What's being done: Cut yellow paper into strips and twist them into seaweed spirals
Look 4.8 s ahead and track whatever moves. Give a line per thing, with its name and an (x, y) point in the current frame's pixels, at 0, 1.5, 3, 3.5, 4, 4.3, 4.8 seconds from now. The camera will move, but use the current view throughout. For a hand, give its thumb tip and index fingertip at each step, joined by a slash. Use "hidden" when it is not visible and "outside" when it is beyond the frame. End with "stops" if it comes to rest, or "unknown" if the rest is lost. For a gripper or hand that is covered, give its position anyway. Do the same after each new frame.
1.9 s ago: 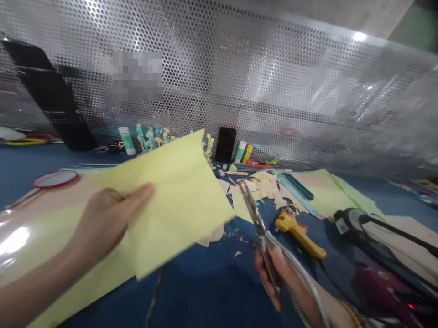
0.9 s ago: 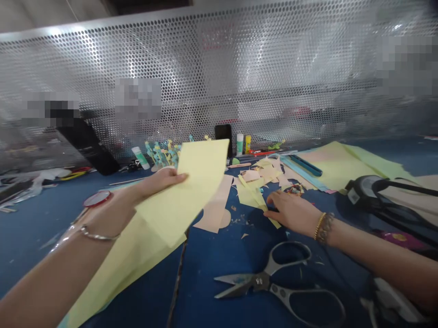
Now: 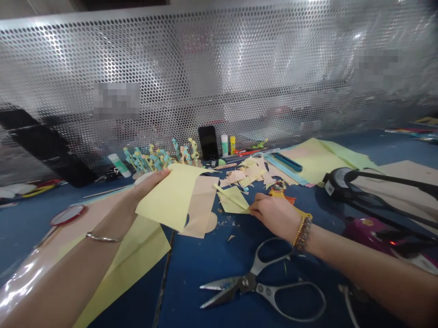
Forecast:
folded yellow paper sheet: (171, 195) (208, 223) stops
narrow yellow paper strip: (234, 200) (302, 167) (267, 180) (262, 183) (233, 189) (223, 197) (230, 189)
yellow paper offcut: (231, 202) hidden (257, 164) stops
right hand: (253, 209)/(254, 216) (301, 153)/(303, 149) (265, 177)/(266, 171) (261, 181)/(261, 175) (240, 198)/(242, 186) (228, 208)/(229, 205) (253, 200)/(235, 198)

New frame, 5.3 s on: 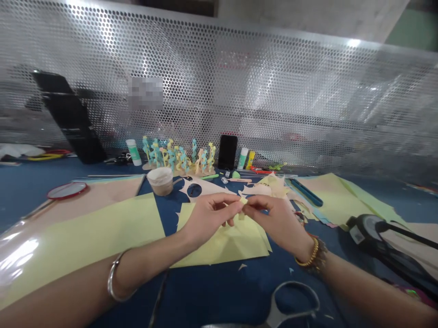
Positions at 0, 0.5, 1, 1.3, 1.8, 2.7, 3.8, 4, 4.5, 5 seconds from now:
narrow yellow paper strip: (243, 201) (240, 207) (241, 206) (239, 206) (239, 208) stops
left hand: (244, 204)/(244, 205) (239, 209)/(239, 211) (236, 214)/(242, 209) (237, 216)/(243, 207) (240, 216)/(242, 217) (237, 210)/(240, 215) (237, 213)/(239, 216) (239, 215)/(237, 215) (239, 213)/(239, 214) (238, 210)/(236, 214)
right hand: (243, 206)/(243, 213) (241, 206)/(243, 215) (241, 212)/(245, 209) (245, 207)/(243, 206) (246, 209)/(244, 204) (242, 215)/(244, 211) stops

